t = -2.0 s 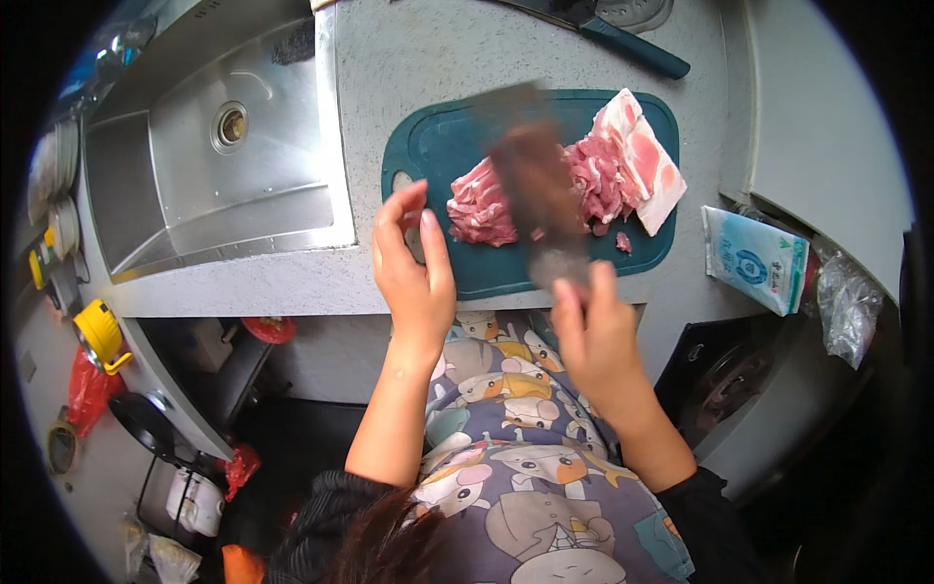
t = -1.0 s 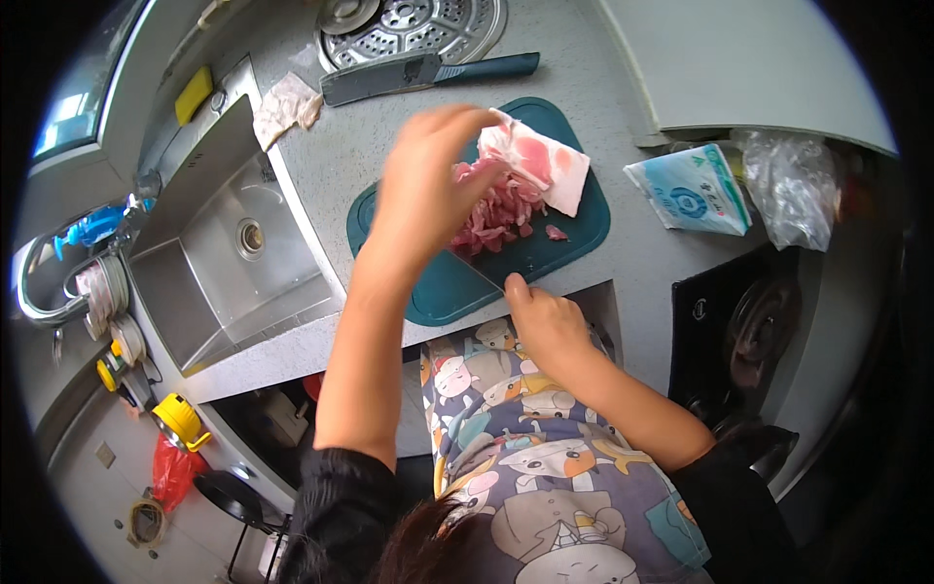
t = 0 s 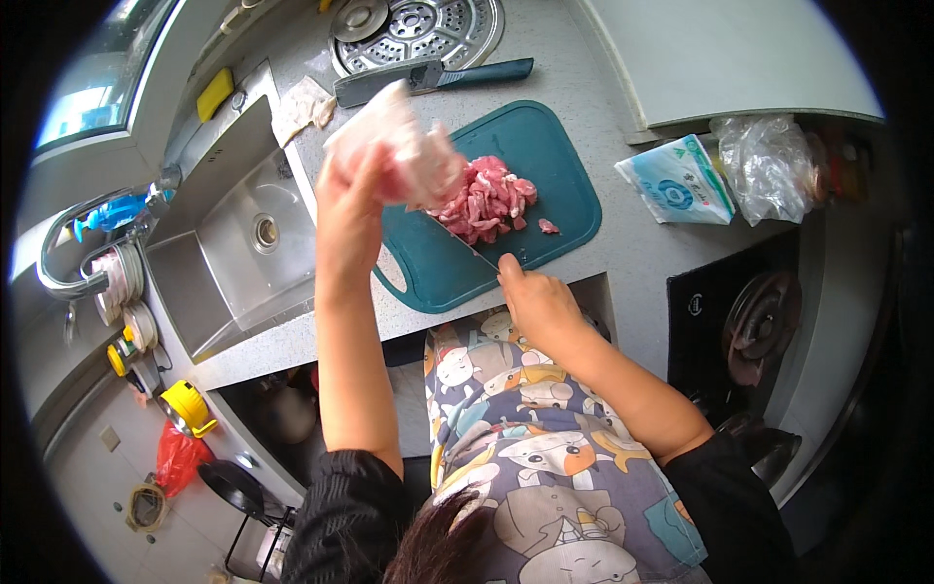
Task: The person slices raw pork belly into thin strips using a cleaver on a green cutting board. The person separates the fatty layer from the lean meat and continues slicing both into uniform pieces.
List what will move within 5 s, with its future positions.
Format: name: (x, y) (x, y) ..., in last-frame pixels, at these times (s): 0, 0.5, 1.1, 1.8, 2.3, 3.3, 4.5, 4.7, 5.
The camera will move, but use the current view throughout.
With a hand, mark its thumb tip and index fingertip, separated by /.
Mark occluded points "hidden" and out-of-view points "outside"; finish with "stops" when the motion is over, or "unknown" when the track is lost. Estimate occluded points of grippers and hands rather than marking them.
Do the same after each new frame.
steel cleaver: (467, 245) (447, 217) (494, 220) (532, 196) (530, 193) (516, 250) (519, 233) (518, 229) (527, 218)
slab of fatty pork belly: (394, 149) (423, 247) (422, 246) (412, 183) (402, 192) (402, 192) (412, 185) (418, 182) (384, 217)
pile of sliced lean pork: (486, 200) (480, 197) (523, 157) stops
small fatty pork piece: hidden hidden hidden hidden (431, 208) (497, 224) hidden hidden hidden
left hand: (376, 147)/(383, 134) (418, 238)/(400, 241) (419, 234)/(402, 239) (419, 215)/(396, 200) (434, 220)/(447, 214) (482, 250)/(480, 233) (414, 199)/(381, 184) (426, 200)/(394, 188) (387, 208)/(392, 198)
right hand: (512, 287)/(510, 272) (489, 282)/(495, 271) (547, 265)/(550, 251) (577, 251)/(578, 237) (574, 250)/(575, 237) (564, 307)/(574, 303) (561, 285)/(572, 284) (557, 284)/(568, 284) (565, 275)/(575, 272)

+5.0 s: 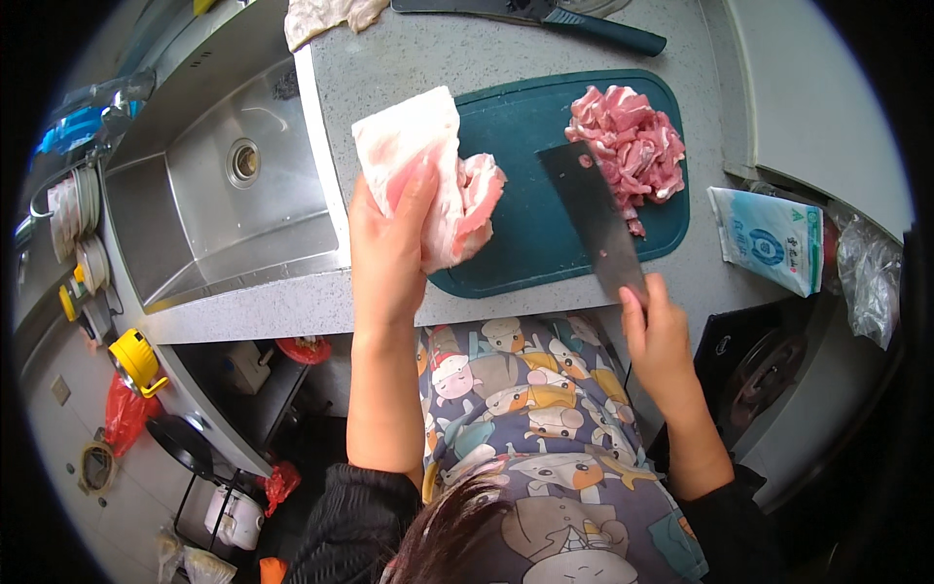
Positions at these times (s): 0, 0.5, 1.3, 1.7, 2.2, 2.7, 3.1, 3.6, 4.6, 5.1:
steel cleaver: (591, 215) (596, 217) (541, 223) (500, 191) (516, 194) (531, 210) (558, 155) (548, 191) (578, 196) (600, 215)
slab of fatty pork belly: (426, 175) (481, 207) (466, 206) (464, 205) (465, 202) (470, 204) (473, 196) (474, 201) (441, 180) (439, 177)
ragged pork trimming: hidden hidden hidden (522, 198) (522, 198) (522, 198) (522, 198) (522, 198) (522, 198) (540, 184)
left hand: (433, 162)/(437, 148) (488, 222)/(461, 210) (498, 250)/(505, 233) (502, 243)/(505, 225) (508, 240)/(510, 222) (515, 241)/(517, 225) (527, 243)/(526, 223) (529, 262)/(534, 242) (525, 252)/(529, 238) (527, 240)/(528, 230)
right hand: (622, 295)/(632, 295) (607, 313)/(616, 304) (584, 313)/(597, 309) (558, 295)/(572, 292) (558, 280)/(573, 274) (565, 278)/(578, 269) (583, 240)/(601, 225) (586, 278)/(601, 271) (622, 290)/(636, 284) (642, 299)/(656, 297)

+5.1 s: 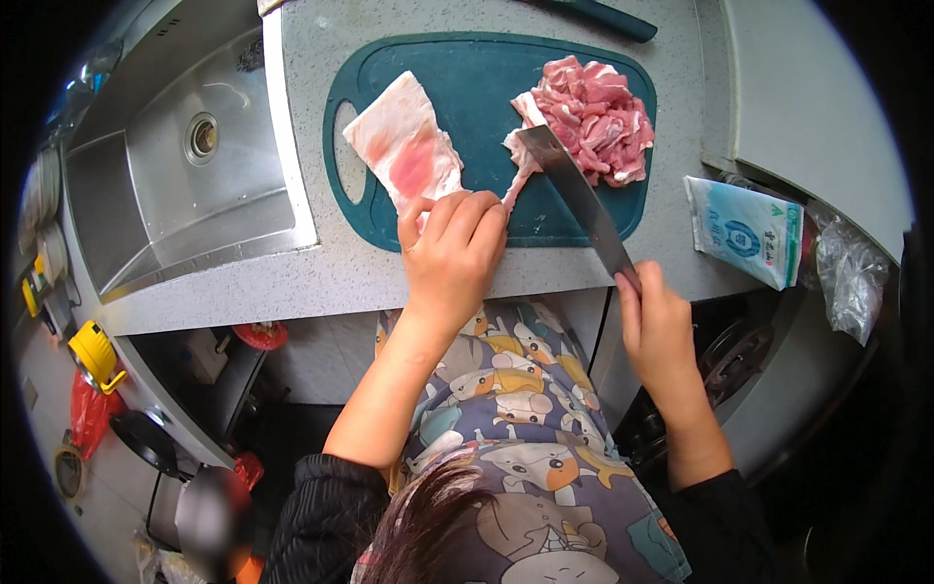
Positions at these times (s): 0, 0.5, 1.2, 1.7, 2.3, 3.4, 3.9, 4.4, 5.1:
steel cleaver: (575, 197) (521, 202) (577, 230) (577, 204) (552, 149) (559, 162) (495, 180) (498, 171) (497, 167)
slab of fatty pork belly: (409, 150) (406, 153) (397, 143) (397, 143) (425, 165) (492, 180) (446, 180) (455, 176) (452, 171)
left hand: (498, 220)/(500, 209) (500, 224)/(510, 203) (480, 198)/(475, 175) (440, 220)/(422, 197) (419, 156)/(387, 130) (491, 180)/(477, 142) (485, 221)/(495, 204) (494, 212)/(503, 192) (488, 203)/(495, 179)
right hand: (616, 284)/(630, 283) (579, 286)/(595, 285) (601, 316)/(615, 317) (601, 286)/(612, 287) (581, 241)/(594, 244) (591, 252)/(604, 253) (566, 293)/(571, 273) (571, 280)/(582, 267) (565, 264)/(575, 251)

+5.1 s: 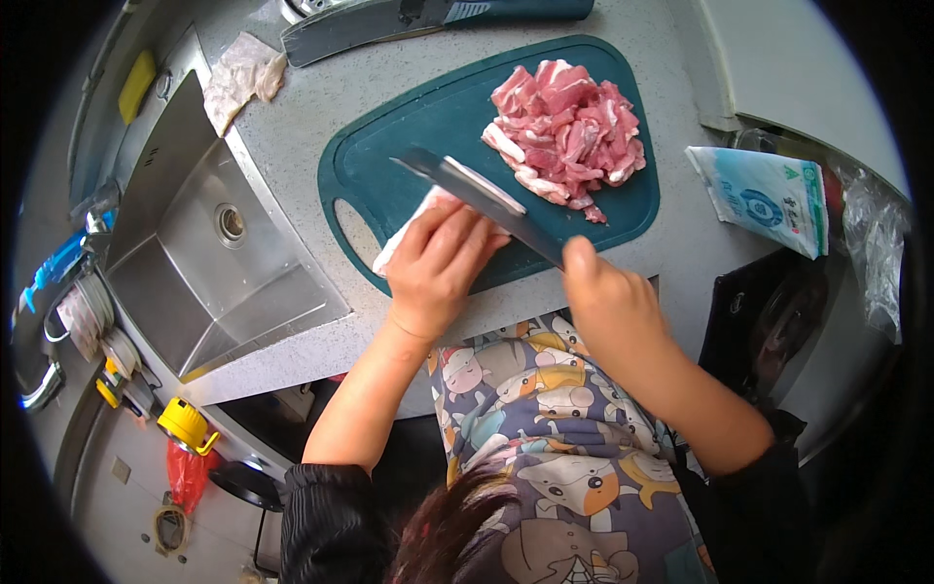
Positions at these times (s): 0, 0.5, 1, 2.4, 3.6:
steel cleaver: (479, 201) (430, 162) (502, 128) (493, 199) (513, 128)
slab of fatty pork belly: (435, 222) (421, 216) (444, 206) (457, 209) (478, 204)
left hand: (484, 235)/(479, 215) (481, 230)/(477, 203) (487, 227)/(489, 203) (507, 232)/(504, 213) (523, 225)/(527, 204)
right hand: (571, 278)/(576, 265) (545, 247)/(547, 231) (564, 219)/(582, 211) (573, 275)/(579, 265) (566, 214)/(581, 211)

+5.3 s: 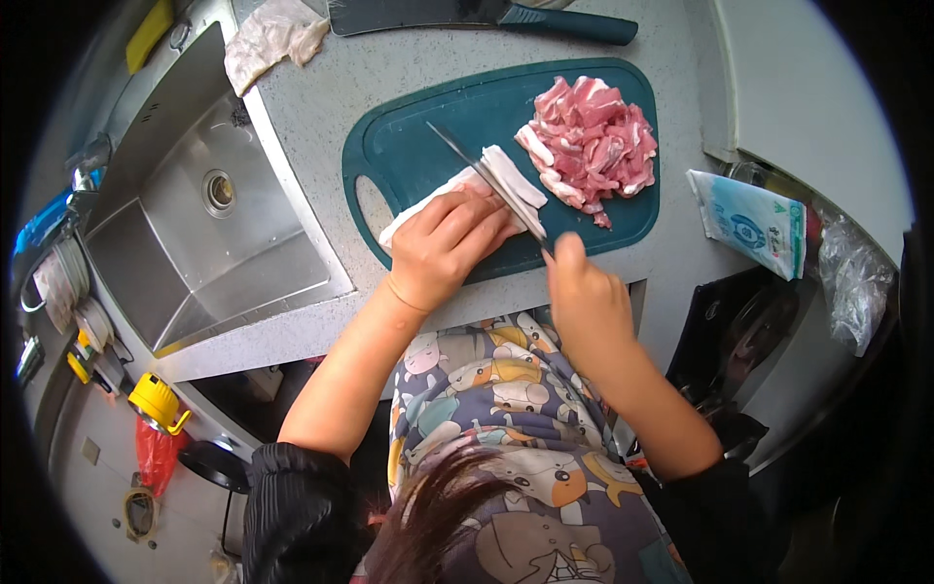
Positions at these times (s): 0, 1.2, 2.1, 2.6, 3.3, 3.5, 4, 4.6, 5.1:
steel cleaver: (489, 180) (538, 147) (502, 204) (512, 193) (509, 194) (471, 176) (470, 230) (475, 224) (487, 237)
slab of fatty pork belly: (450, 201) (470, 200) (444, 206) (454, 208) (446, 209) (436, 217) (443, 248) stops
white pork fat strips: (515, 177) (515, 177) (515, 177) (515, 177) (515, 177) (515, 177) (521, 197) (520, 197) (541, 214)
left hand: (500, 224)/(499, 212) (507, 220)/(514, 203) (489, 225)/(490, 210) (492, 226)/(497, 210) (488, 225)/(492, 209) (480, 241)/(476, 227) (456, 181)/(472, 173) (480, 164)/(488, 158) (507, 185)/(516, 176)
right hand: (561, 273)/(563, 263) (570, 233)/(586, 222) (565, 289)/(571, 278) (554, 268)/(573, 269) (549, 260)/(565, 261) (530, 256)/(545, 254) (523, 274)/(526, 263) (532, 289)/(537, 272) (530, 292)/(535, 276)

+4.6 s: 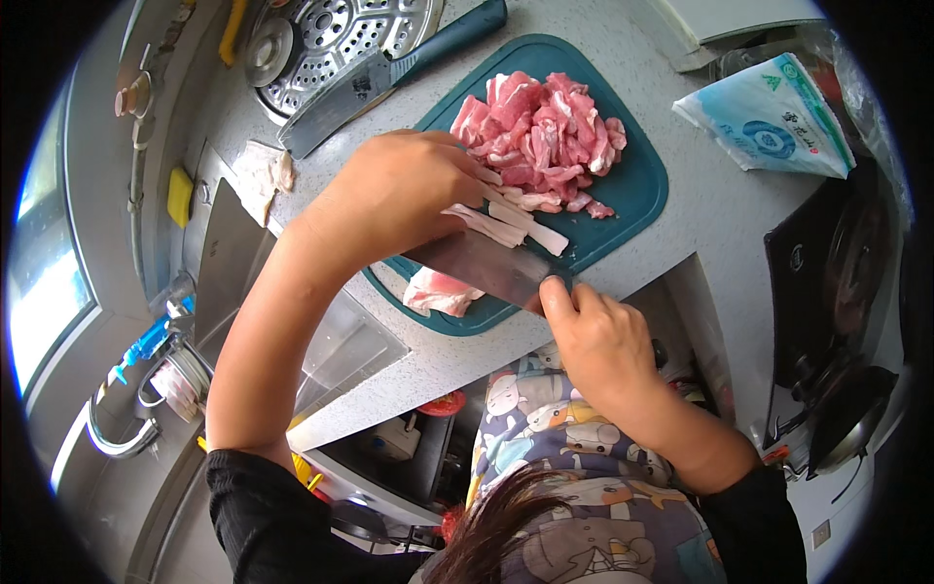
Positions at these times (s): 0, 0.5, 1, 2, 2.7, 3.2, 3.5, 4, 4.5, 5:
steel cleaver: (479, 264) (494, 272) (502, 294) (468, 280) (473, 218) (481, 250) (474, 245) (447, 237) (399, 219) (359, 232)
slab of fatty pork belly: (441, 292) (441, 292) (441, 292) (441, 292) (448, 259) (442, 269) (439, 272) (441, 271) (429, 270) (432, 321)
white pork fat strips: (504, 223) (533, 231) (528, 229) (517, 225) (470, 206) (470, 206) (470, 206) (470, 206) (470, 206) (465, 193)
left hand: (452, 210)/(457, 202) (483, 219)/(488, 207) (530, 261)/(530, 244) (476, 213)/(477, 203) (486, 283)/(479, 269) (489, 273)/(475, 258) (484, 271)/(469, 255) (488, 269)/(476, 256) (484, 271)/(468, 260) (466, 239)/(440, 258)
right hand: (560, 307)/(557, 289) (560, 312)/(556, 294) (556, 313)/(551, 298) (568, 328)/(555, 303) (558, 296)/(568, 286) (579, 325)/(577, 321) (574, 313)/(572, 305) (548, 284)/(545, 277) (508, 265)/(505, 258) (522, 277)/(518, 274)

